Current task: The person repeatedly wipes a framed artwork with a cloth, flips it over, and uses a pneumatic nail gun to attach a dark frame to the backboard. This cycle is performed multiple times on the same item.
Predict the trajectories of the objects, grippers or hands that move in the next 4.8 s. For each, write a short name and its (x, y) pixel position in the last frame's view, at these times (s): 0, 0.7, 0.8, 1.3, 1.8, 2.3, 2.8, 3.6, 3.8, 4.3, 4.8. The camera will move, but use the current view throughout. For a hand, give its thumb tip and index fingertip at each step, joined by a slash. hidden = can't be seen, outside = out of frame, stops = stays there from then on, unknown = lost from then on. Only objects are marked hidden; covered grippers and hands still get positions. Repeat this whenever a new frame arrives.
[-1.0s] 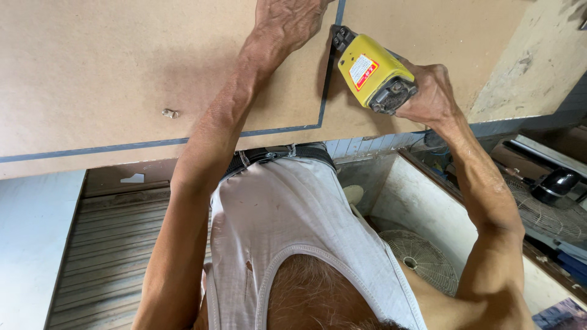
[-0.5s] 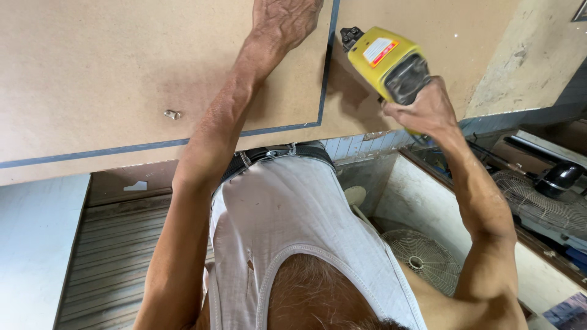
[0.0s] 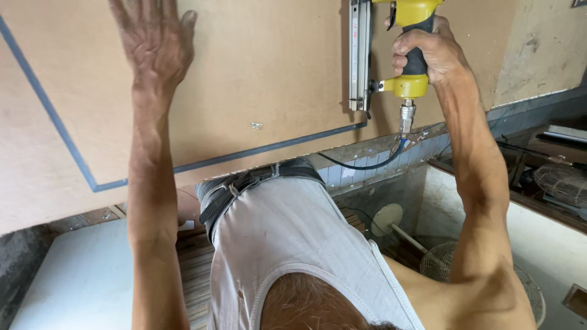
yellow pneumatic nail gun: (408, 27) (391, 5) (371, 11) (329, 2) outside outside outside (72, 4) (78, 1) (124, 81) (125, 106)
left hand: (181, 15)/outside (153, 35)/(121, 4) (163, 43)/(122, 3) (144, 69)/outside (143, 65)/outside (151, 49)/outside (160, 46)/outside (123, 87)/(70, 60) (124, 87)/(72, 60) (131, 130)/(94, 113) (133, 143)/(100, 129)
right hand: (402, 47)/(392, 26) (380, 43)/(375, 23) (361, 52)/(354, 29) (322, 46)/(312, 23) (312, 49)/(305, 24) (186, 36)/(172, 7) (186, 30)/outside (112, 55)/(91, 29) (118, 54)/(101, 29) (154, 122)/(135, 96) (157, 142)/(139, 121)

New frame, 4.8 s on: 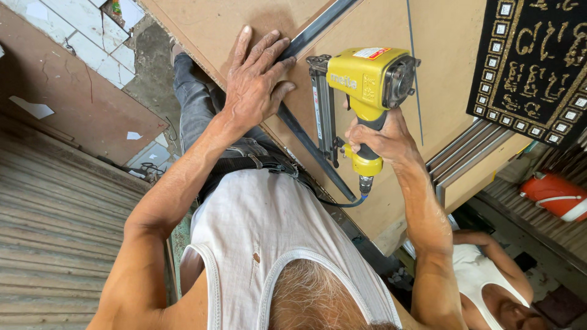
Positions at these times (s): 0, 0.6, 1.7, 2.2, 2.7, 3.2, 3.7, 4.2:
yellow pneumatic nail gun: (365, 99) (343, 149) (317, 164) (337, 198) (333, 206) (339, 218) (350, 231) (349, 228)
left hand: (292, 88)/(292, 58) (272, 105)/(291, 83) (262, 99)/(288, 87) (286, 125)/(302, 118) (300, 152)/(317, 145) (301, 152)/(317, 145) (304, 165)/(317, 148) (303, 164)/(323, 152)
right hand: (352, 132)/(348, 106) (329, 176)/(330, 149) (300, 185)/(304, 163) (318, 214)/(324, 194) (314, 222)/(320, 203) (322, 231)/(327, 214) (332, 240)/(337, 227) (333, 240)/(337, 226)

